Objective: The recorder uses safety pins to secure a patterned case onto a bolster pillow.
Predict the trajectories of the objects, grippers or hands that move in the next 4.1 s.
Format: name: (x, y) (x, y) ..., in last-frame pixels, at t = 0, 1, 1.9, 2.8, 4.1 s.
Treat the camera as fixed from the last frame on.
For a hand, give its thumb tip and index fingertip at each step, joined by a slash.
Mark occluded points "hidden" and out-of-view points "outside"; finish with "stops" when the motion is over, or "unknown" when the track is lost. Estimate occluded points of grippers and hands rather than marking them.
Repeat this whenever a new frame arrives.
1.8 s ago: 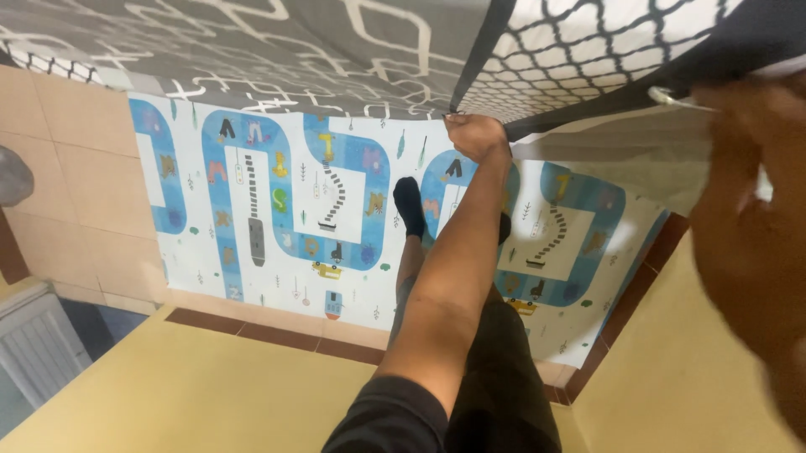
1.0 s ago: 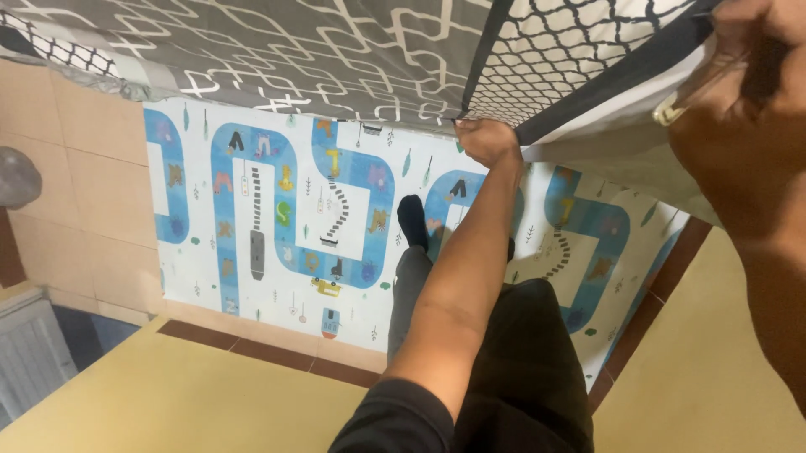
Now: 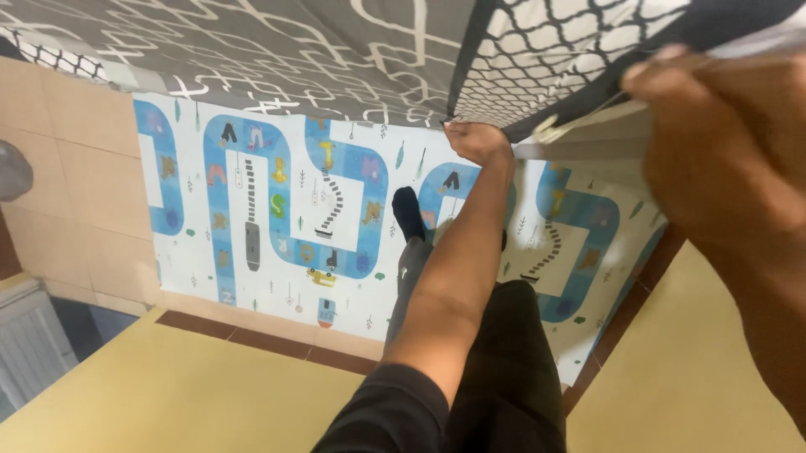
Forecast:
grey and white patterned case: (378, 63) (364, 78) (376, 82) (366, 93) (347, 109)
large white-capped safety pin: (579, 118) (626, 103) (618, 110) (630, 69) hidden
left hand: (447, 123)/(458, 117) (438, 199)/(468, 230) (534, 103)/(524, 74) (610, 127)/(576, 101) (619, 122)/(604, 77)
right hand: (669, 109)/(655, 108) (569, 222)/(580, 203) (676, 111)/(650, 92) (680, 94)/(639, 90) (688, 105)/(646, 94)

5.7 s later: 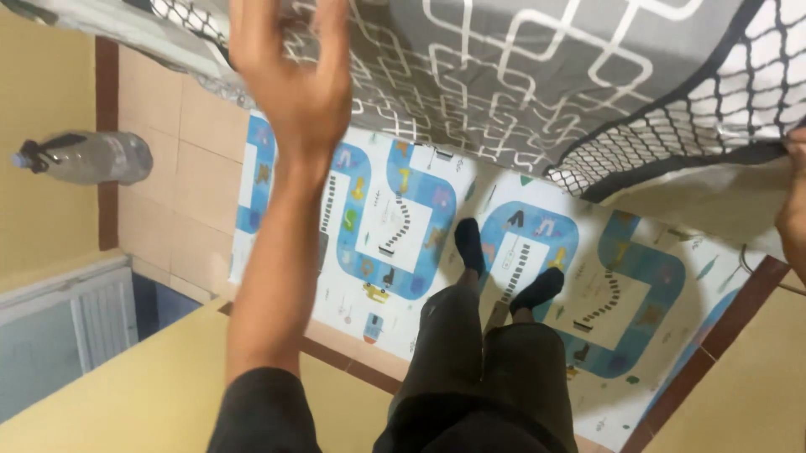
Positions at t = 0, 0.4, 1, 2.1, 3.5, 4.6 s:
grey and white patterned case: (491, 82) (501, 57) (720, 42) (720, 42) outside outside
right hand: (798, 158)/(780, 151) (801, 178)/(804, 175) outside outside outside outside

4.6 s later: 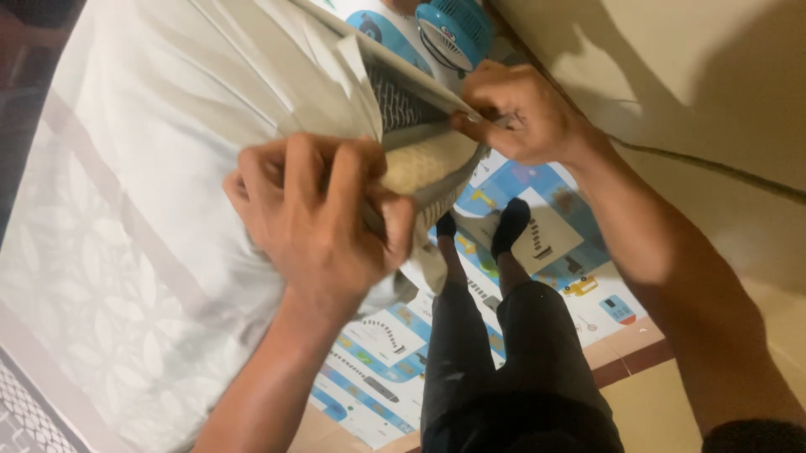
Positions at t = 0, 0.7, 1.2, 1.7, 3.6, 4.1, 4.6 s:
grey and white patterned case: (176, 214) (173, 237) (162, 215) (170, 213) hidden (164, 255) (171, 249)
large white-capped safety pin: (494, 118) (448, 81) hidden hidden (520, 75) hidden hidden
left hand: (388, 180)/(370, 164) (430, 283)/(437, 225) (434, 252)/(440, 180) (425, 231)/(425, 184) unknown
right hand: (457, 123)/(484, 119) (452, 92)/(457, 88) unknown

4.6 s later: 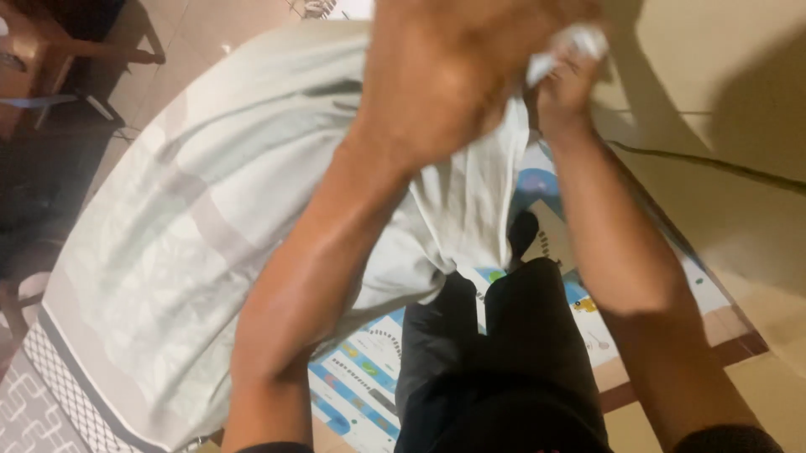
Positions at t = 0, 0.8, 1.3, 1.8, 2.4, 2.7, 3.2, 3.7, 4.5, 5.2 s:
grey and white patterned case: (214, 239) (222, 268) (232, 275) (249, 260) (256, 253) (250, 248) (249, 256) (244, 270) (292, 201) (284, 184)
large white-capped safety pin: hidden hidden hidden hidden hidden (512, 110) (494, 130) (490, 114) (514, 160) (502, 183)
left hand: (522, 40)/(562, 5) (466, 186)/(457, 130) (489, 196)/(463, 145) (481, 244)/(494, 228) (517, 179)/(525, 175) (500, 129)/(491, 118) (516, 354)/(526, 326) (465, 94)/(453, 89) (499, 166)/(498, 143) (471, 212)/(490, 191)
right hand: (538, 47)/(540, 32) (487, 99)/(497, 103) (450, 128)/(487, 117) (463, 109)/(476, 111) (474, 80)/(495, 97) (483, 97)/(511, 109) (490, 123)/(496, 122) (487, 109)/(489, 110) (461, 183)/(476, 121) (506, 173)/(481, 154)

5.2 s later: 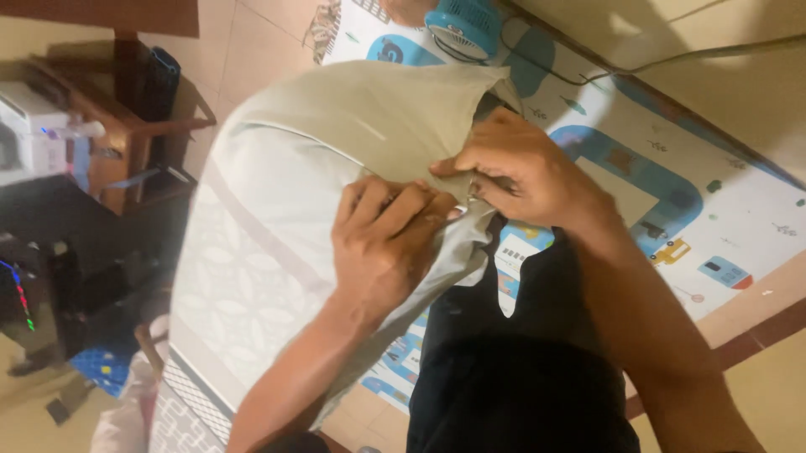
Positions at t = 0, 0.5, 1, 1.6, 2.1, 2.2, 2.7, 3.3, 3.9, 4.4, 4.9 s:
grey and white patterned case: (290, 239) (257, 268) (229, 300) (223, 316) (224, 316) (228, 316) (232, 317) (235, 317) (218, 328) (223, 348) (228, 346)
large white-capped safety pin: (474, 189) (550, 185) (512, 131) (454, 164) (445, 157) (450, 150) (474, 118) (505, 75) (502, 213) (475, 245) (460, 232)
left hand: (444, 224)/(451, 206) (441, 217)/(445, 201) (452, 221)/(433, 197) (445, 219)/(432, 195) (446, 223)/(432, 204) (444, 224)/(431, 201) (464, 227)/(440, 198) (462, 203)/(450, 168) (441, 207)/(412, 192) (411, 203)/(369, 181) (413, 224)/(404, 197)
right hand: (477, 179)/(446, 170) (559, 206)/(544, 209) (544, 131)/(533, 146) (459, 130)/(446, 150) (462, 129)/(442, 158) (470, 129)/(468, 155) (419, 15)/outside (430, 86)/(457, 83) (441, 188)/(459, 187) (443, 212)/(450, 210) (433, 214)/(441, 210)

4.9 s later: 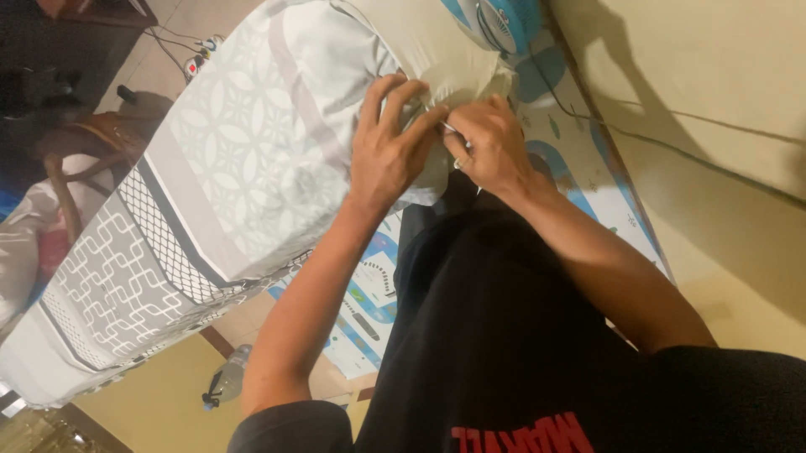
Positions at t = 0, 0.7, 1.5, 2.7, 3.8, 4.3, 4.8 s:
grey and white patterned case: (252, 170) (251, 184) (253, 184) (252, 180) (235, 193) (227, 193) (228, 196)
large white-capped safety pin: (461, 156) (499, 124) (464, 122) (459, 129) (450, 121) (445, 124) (439, 127)
left hand: (435, 133)/(442, 107) (431, 132)/(439, 117) (429, 127)/(440, 113) (416, 147)/(439, 121) (413, 126)/(420, 117) (411, 125)/(419, 116) (415, 131)/(420, 122)
right hand: (446, 135)/(455, 133) (500, 130)/(496, 108) (488, 111)/(472, 112) (472, 105)/(454, 114) (476, 106)/(455, 105) unknown

